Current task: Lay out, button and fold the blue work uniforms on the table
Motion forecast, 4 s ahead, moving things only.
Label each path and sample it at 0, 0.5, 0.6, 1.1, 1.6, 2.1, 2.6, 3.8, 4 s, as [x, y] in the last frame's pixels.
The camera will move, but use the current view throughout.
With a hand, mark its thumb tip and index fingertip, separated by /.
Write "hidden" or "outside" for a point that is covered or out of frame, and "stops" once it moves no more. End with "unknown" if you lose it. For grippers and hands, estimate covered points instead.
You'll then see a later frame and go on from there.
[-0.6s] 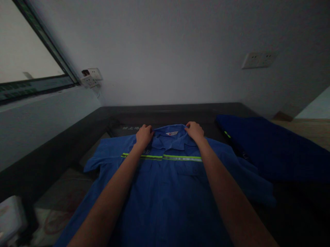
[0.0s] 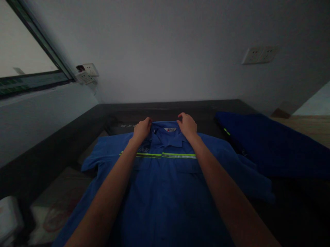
left hand: [150, 124]/[151, 122] [152, 125]/[154, 123] [153, 124]/[154, 122] [151, 124]/[157, 123] [154, 130]/[158, 131] [160, 137]/[162, 134] [163, 145]/[162, 140] [168, 133]/[170, 129] [171, 137]/[173, 132]
right hand: [178, 121]/[178, 118] [152, 137]/[156, 135] [153, 138]/[155, 136] [159, 134]/[158, 133] [164, 129]/[162, 130] [183, 135]/[175, 133] [169, 145]/[173, 140] [180, 124]/[181, 120] [182, 123]/[181, 122]

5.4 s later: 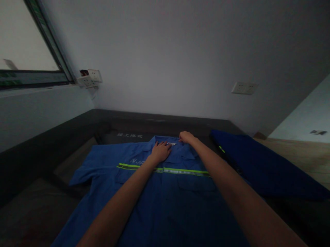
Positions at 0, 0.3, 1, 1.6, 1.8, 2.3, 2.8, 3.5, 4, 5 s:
left hand: [171, 150]/[171, 145] [171, 150]/[171, 145] [172, 148]/[171, 143] [180, 156]/[182, 148] [180, 157]/[182, 149] unknown
right hand: [180, 142]/[180, 140] [178, 136]/[178, 134] [172, 141]/[174, 136] [225, 160]/[221, 157] [228, 173]/[223, 166] [235, 170]/[237, 171] [246, 152]/[248, 152] [249, 171]/[253, 172] [259, 174]/[258, 160] [262, 220]/[248, 206]

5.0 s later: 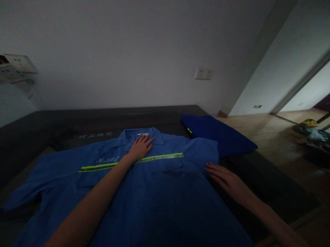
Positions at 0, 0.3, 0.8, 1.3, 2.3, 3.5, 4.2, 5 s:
blue work shirt with reflective stripe: [139, 189] [139, 189] [139, 191] [141, 189] [142, 181] [142, 181] [143, 179] [145, 174]
left hand: [152, 146]/[154, 138] [154, 144]/[157, 135] [122, 155]/[121, 144] [124, 154]/[124, 145] [126, 144]/[126, 137] [71, 168]/[73, 157] [134, 143]/[140, 141] [142, 148]/[140, 147]
right hand: [212, 177]/[204, 170] [192, 148]/[188, 147] [172, 137]/[175, 136] [173, 135]/[173, 133] [149, 142]/[149, 136] [136, 160]/[136, 148] [141, 146]/[141, 141] [146, 145]/[145, 145]

